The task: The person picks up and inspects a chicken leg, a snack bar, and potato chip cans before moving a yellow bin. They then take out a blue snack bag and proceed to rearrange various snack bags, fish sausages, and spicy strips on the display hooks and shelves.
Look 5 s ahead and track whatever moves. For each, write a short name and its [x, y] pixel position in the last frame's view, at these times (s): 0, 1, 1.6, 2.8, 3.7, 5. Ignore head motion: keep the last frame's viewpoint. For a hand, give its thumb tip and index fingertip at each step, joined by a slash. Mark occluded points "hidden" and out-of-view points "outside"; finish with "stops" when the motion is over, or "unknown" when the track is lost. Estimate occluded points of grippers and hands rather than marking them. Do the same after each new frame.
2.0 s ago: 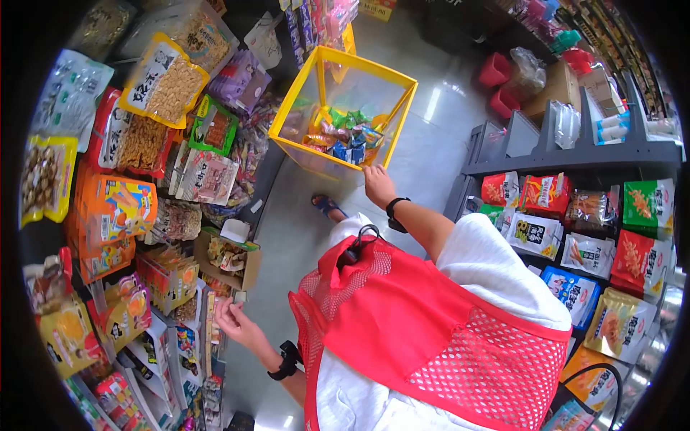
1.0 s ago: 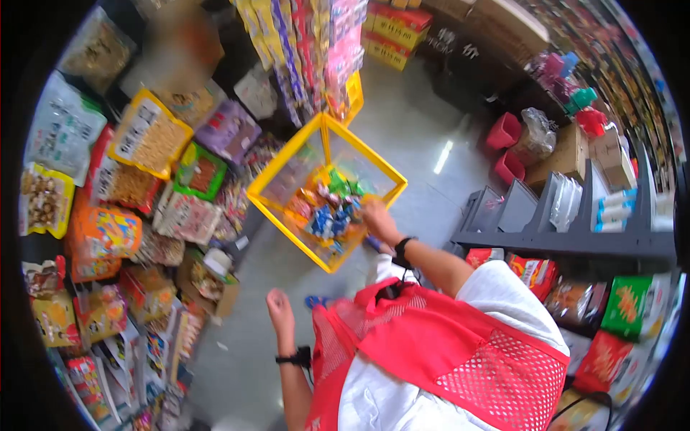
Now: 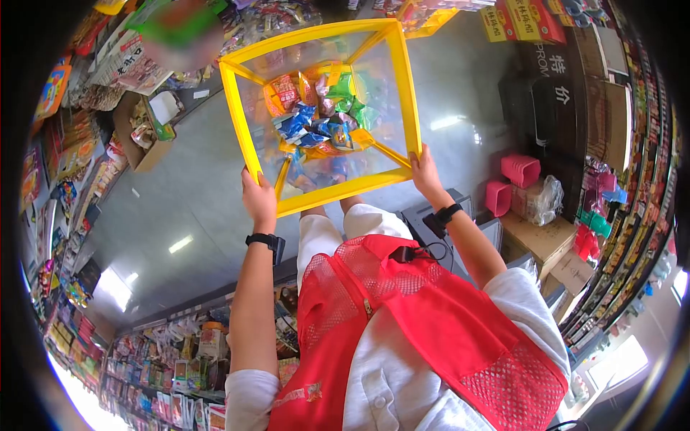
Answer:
yellow-framed clear bin: [321, 116] [311, 111] [331, 128] stops
strip of blue snack bags: [310, 127] [301, 129] [339, 154] [476, 205] [569, 163] [629, 161]
left hand: [260, 174]/[249, 166] [258, 172]/[251, 167] [315, 194]/[282, 168] [474, 316]/[484, 280] [506, 264]/[519, 220] [663, 244]/[672, 208]
right hand: [414, 153]/[421, 140] [302, 137]/[303, 140] [358, 139]/[342, 142] [511, 202]/[502, 183] [639, 154]/[631, 125] [628, 226]/[635, 177]

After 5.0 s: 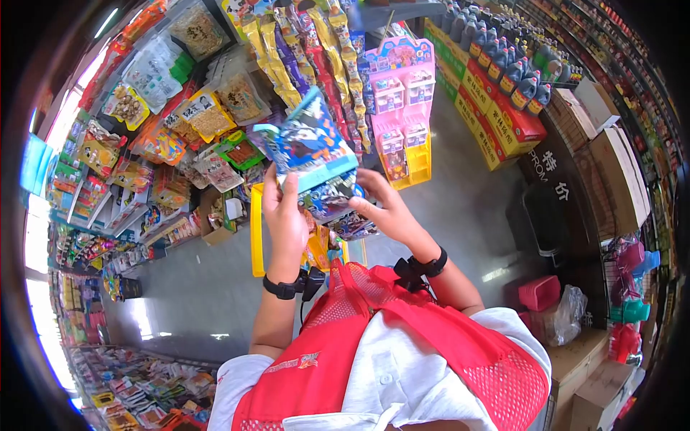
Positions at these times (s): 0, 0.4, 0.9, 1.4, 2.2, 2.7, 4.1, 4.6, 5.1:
strip of blue snack bags: [315, 167] [317, 186] [336, 206] [330, 199] [285, 213] [314, 211] [344, 226] [329, 222] [329, 222]
left hand: [291, 174]/[285, 156] [304, 184]/[299, 169] [324, 200]/[324, 192] [319, 205]/[314, 190] [221, 238]/[224, 232] [227, 260]/[229, 253] [240, 271]/[243, 267] [222, 291]/[224, 285] [182, 308]/[183, 303]
right hand: [350, 205]/[356, 171] [360, 213]/[359, 196] [374, 205]/[370, 191] [357, 204]/[350, 191] [230, 234]/[236, 217] [267, 221]/[268, 215] [321, 225]/[325, 219] [287, 241]/[291, 238] [236, 260]/[239, 257]

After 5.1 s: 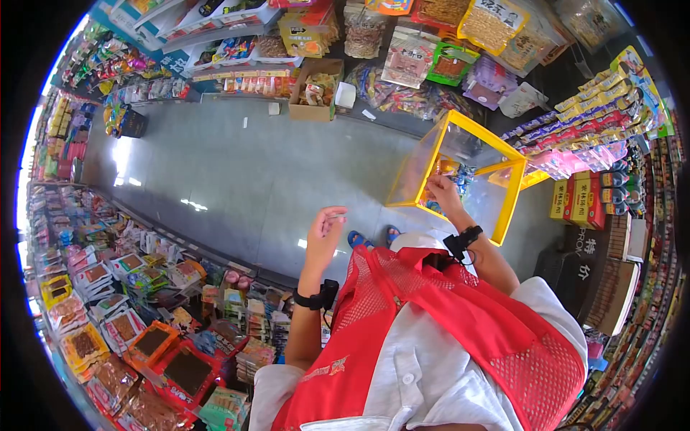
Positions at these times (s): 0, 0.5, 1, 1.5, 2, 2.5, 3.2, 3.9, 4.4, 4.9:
left hand: [342, 220]/[343, 211] [265, 194]/[267, 189] [243, 104]/[246, 106] [212, 87]/[214, 78] [223, 69]/[227, 62] [244, 49]/[248, 45] [295, 24]/[297, 22] [275, 23]/[279, 20] [292, 8]/[295, 5] [318, 4]/outside
right hand: [428, 183]/[427, 181] [360, 140]/[359, 141] [341, 97]/[338, 99] [333, 66]/[334, 74] [334, 71]/[337, 73] [353, 59]/[355, 54] [355, 14]/[356, 9] outside outside [342, 11]/[338, 11]

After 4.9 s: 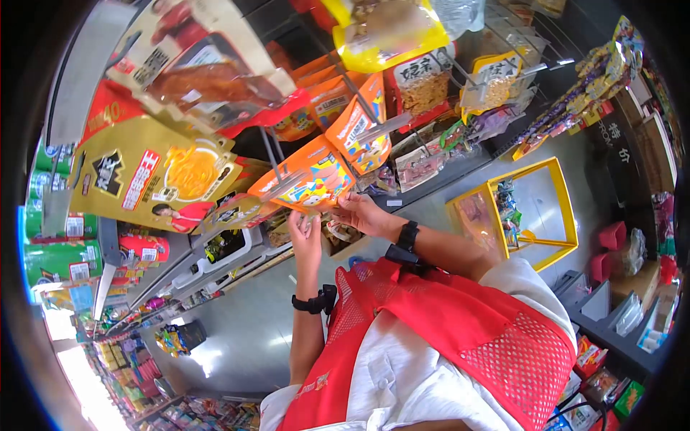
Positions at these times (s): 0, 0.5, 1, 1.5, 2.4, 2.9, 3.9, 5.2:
red-edged snack bag: [423, 84] [423, 84] [419, 78] [425, 85] [433, 101] stops
clear bag of seeds: hidden hidden [516, 75] [516, 75] [516, 75] [516, 75] [516, 75] [546, 74]
left hand: [316, 219]/[299, 208] [335, 211]/[317, 202] [333, 213]/[308, 209] [334, 214]/[310, 211] [333, 225]/[315, 221] [334, 235]/[319, 228] [349, 262]/[343, 254] [460, 172]/[449, 159]
right hand: [342, 198]/[335, 198] [431, 138]/[427, 140] [433, 116]/[424, 114] [441, 120]/[434, 117] [440, 138]/[437, 123] [458, 145]/[456, 142] [507, 159]/[502, 152] [534, 71]/[525, 71]

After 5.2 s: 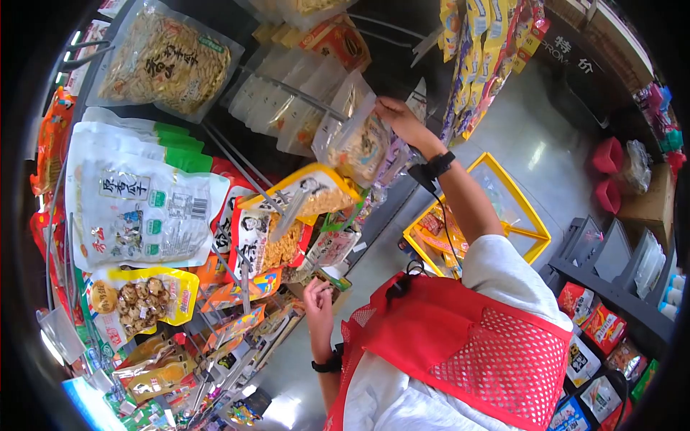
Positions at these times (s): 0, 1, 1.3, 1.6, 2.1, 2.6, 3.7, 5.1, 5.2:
clear bag of seeds: [358, 138] [244, 295] [244, 295] [244, 295] hidden hidden hidden hidden hidden
left hand: [327, 291]/[316, 280] [308, 355]/[303, 345] [315, 380]/[309, 374] [326, 401]/[321, 398] [313, 404]/[310, 400] [267, 405]/[263, 401] outside outside/[364, 429] [374, 417]/[375, 415]
right hand: [374, 105]/[366, 109] [425, 165]/[421, 170] [376, 231]/[373, 235] [295, 307]/[298, 306] [276, 350]/[282, 348] [263, 355]/[263, 351] [266, 415]/[268, 414] [301, 429]/[303, 428] outside

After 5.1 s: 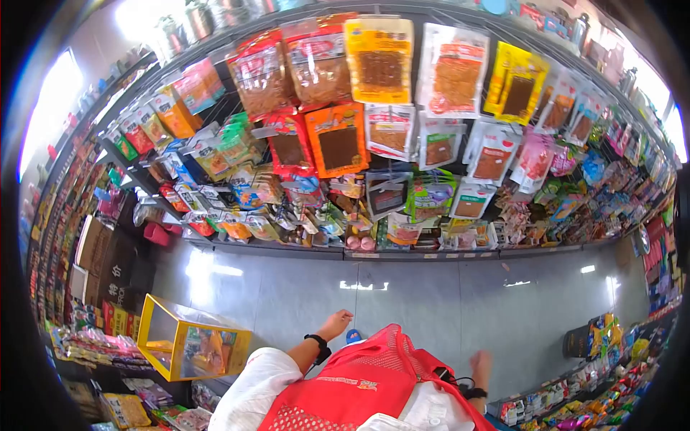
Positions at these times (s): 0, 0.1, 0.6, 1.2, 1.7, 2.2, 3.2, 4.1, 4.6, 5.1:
green-topped snack packet: [235, 143] [235, 143] [235, 143] [235, 143] [235, 143] [235, 143] [230, 154] stops
left hand: [349, 318]/[351, 317] [336, 319]/[338, 318] [283, 346]/[286, 347] [273, 357]/[274, 358] [256, 321]/[254, 319] [231, 330]/[233, 334] [220, 165]/[217, 158] [222, 164]/[221, 158] [219, 156]/[218, 154] [220, 150]/[220, 147]
right hand: [481, 353]/[480, 351] [513, 312]/[512, 306] [184, 339]/[135, 296] [213, 194]/[191, 185] [238, 141]/[231, 132] [233, 156]/[243, 142] [240, 152]/[239, 153] [236, 156]/[237, 154] [226, 156]/[229, 154] [228, 153]/[231, 150]

